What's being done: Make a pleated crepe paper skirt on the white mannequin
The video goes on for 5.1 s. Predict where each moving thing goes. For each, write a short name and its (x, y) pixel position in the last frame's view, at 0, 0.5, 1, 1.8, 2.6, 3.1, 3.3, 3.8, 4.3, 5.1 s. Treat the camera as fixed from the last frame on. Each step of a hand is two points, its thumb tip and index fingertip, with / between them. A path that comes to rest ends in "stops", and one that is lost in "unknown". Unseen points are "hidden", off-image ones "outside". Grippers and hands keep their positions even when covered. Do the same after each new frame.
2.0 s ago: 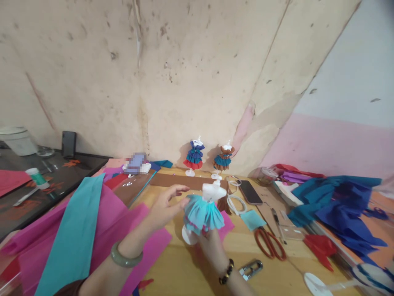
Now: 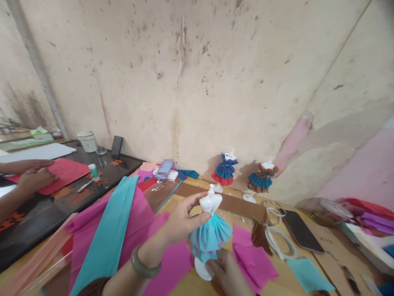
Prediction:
white mannequin with turquoise and pink pleated skirt: (209, 230) (206, 230) (208, 225) (208, 224) (206, 213) (209, 219) (213, 221) (212, 216) (212, 215) (213, 212)
magenta crepe paper piece: (253, 259) (253, 259) (253, 259) (253, 259) (253, 259) (243, 260) (246, 260) (251, 239) hidden hidden
left hand: (210, 214)/(209, 194) (212, 213)/(203, 196) (219, 224)/(209, 197) (213, 213)/(212, 206) (209, 205)/(208, 199) (211, 215)/(212, 203) (213, 220)/(214, 210) (211, 214)/(211, 203) (216, 218)/(207, 195) (223, 229)/(232, 235)
right hand: (204, 261)/(206, 269) (198, 251)/(197, 254) (201, 250)/(197, 252) (205, 247)/(197, 245) (257, 251)/(253, 248) (249, 249)/(244, 236) (248, 238)/(244, 230) (235, 221)/(236, 225) (238, 224)/(241, 219) (228, 250)/(225, 232)

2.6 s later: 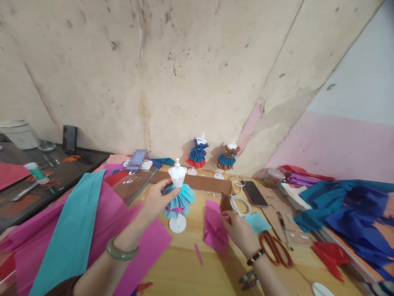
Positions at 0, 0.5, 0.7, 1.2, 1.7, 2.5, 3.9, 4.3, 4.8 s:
white mannequin with turquoise and pink pleated skirt: (178, 196) (181, 201) (185, 202) (184, 198) stops
magenta crepe paper piece: (215, 226) (207, 227) (205, 226) (186, 205) (190, 207) hidden (213, 228) (213, 231) (215, 228)
left hand: (181, 188)/(180, 183) (183, 197)/(184, 186) (185, 200)/(186, 192) (183, 196)/(183, 186) (187, 199)/(179, 180) (191, 206)/(199, 210) (190, 195)/(187, 211) (192, 213)/(187, 217) (179, 190)/(174, 188)
right hand: (223, 218)/(221, 216) (217, 218)/(214, 209) (216, 209)/(214, 204) (203, 197)/(205, 201) (206, 199)/(209, 195) (196, 223)/(193, 209) (197, 216)/(198, 223) (195, 217)/(198, 223) (198, 209)/(194, 212)

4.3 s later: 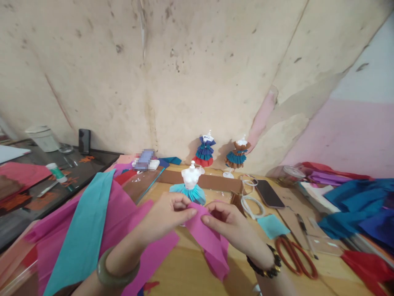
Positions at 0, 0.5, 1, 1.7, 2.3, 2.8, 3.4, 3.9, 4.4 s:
white mannequin with turquoise and pink pleated skirt: (190, 192) (190, 194) (190, 195) (190, 197) (188, 204) (185, 204) (184, 203) (184, 199) (187, 199)
magenta crepe paper piece: (208, 235) (213, 235) (215, 241) (218, 245) (220, 247) (220, 247) (220, 247) (219, 246) (215, 245)
left hand: (197, 212)/(192, 217) (184, 188)/(179, 186) (190, 193)/(191, 185) (190, 193)/(191, 184) (191, 198)/(192, 190) (183, 198)/(181, 169) (192, 197)/(178, 168) (186, 193)/(176, 165) (192, 195)/(185, 173)
right hand: (200, 216)/(204, 223) (204, 208)/(200, 212) (203, 214)/(201, 220) (207, 211)/(205, 217) (206, 215)/(204, 220) (205, 217)/(203, 222) (206, 216)/(204, 223) (206, 215)/(205, 221) (203, 211)/(201, 218)

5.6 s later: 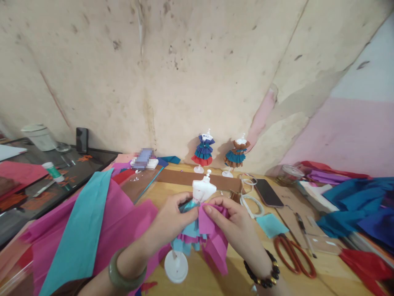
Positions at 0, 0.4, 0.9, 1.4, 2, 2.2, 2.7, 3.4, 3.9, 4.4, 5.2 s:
left hand: (203, 211)/(206, 207) (207, 210)/(205, 213) (210, 213)/(208, 212) (208, 211)/(208, 212) (205, 212)/(204, 215) (206, 212)/(207, 213) (202, 203)/(203, 212) (194, 203)/(188, 216) (192, 199)/(187, 212) (193, 199)/(192, 209) (195, 203)/(195, 212)
right hand: (205, 205)/(205, 212) (205, 205)/(206, 212) (206, 204)/(208, 213) (205, 204)/(208, 213) (205, 203)/(209, 214) (206, 204)/(209, 214) (208, 204)/(210, 214) (204, 209)/(202, 215) (205, 209)/(202, 213) (205, 213)/(197, 209) (206, 212)/(199, 212)

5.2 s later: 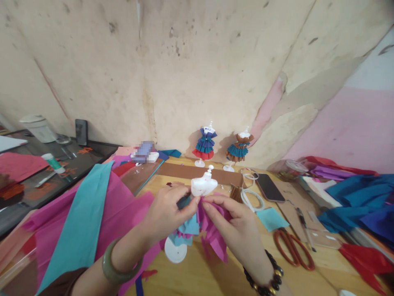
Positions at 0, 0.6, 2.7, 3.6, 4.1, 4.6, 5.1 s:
white mannequin with turquoise and pink pleated skirt: (191, 218) (191, 220) (194, 219) (185, 221) (182, 221) (182, 221) (179, 222)
magenta crepe paper piece: (212, 229) (213, 229) (213, 230) (213, 228) (202, 207) (196, 202) (194, 205)
left hand: (195, 196)/(195, 205) (196, 195)/(194, 207) (199, 206)/(202, 205) (191, 196)/(182, 208) (190, 190)/(180, 203) (188, 191)/(174, 200) (189, 191)/(177, 201)
right hand: (206, 205)/(199, 205) (207, 205)/(199, 203) (205, 201)/(210, 208) (206, 204)/(209, 196) (206, 213)/(195, 207) (203, 218)/(193, 217) (198, 222)/(188, 219)

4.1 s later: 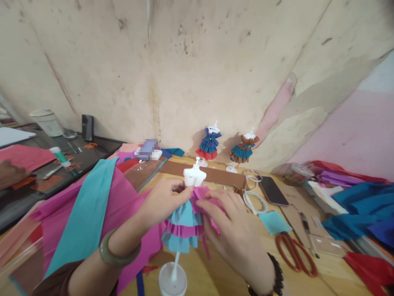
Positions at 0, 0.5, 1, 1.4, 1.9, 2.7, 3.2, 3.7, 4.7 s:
white mannequin with turquoise and pink pleated skirt: (185, 219) (185, 219) (182, 219) (182, 219) (186, 218) (188, 224) (190, 219) (192, 219) (194, 224)
magenta crepe paper piece: (205, 206) (200, 201) (197, 204) (197, 196) (198, 196) (210, 221) (213, 230) stops
left hand: (194, 188)/(183, 201) (192, 189)/(177, 197) (192, 189)/(180, 199) (193, 188)/(183, 200) (200, 192)/(193, 202) (203, 200)/(192, 209) (203, 199)/(195, 210) (203, 198)/(186, 210) (207, 205)/(205, 212)
right hand: (209, 212)/(198, 206) (206, 217)/(196, 215) (201, 220)/(191, 217) (198, 223)/(187, 215) (198, 220)/(187, 213) (207, 204)/(209, 208) (206, 213)/(202, 216) (209, 208)/(201, 207) (210, 203)/(207, 208)

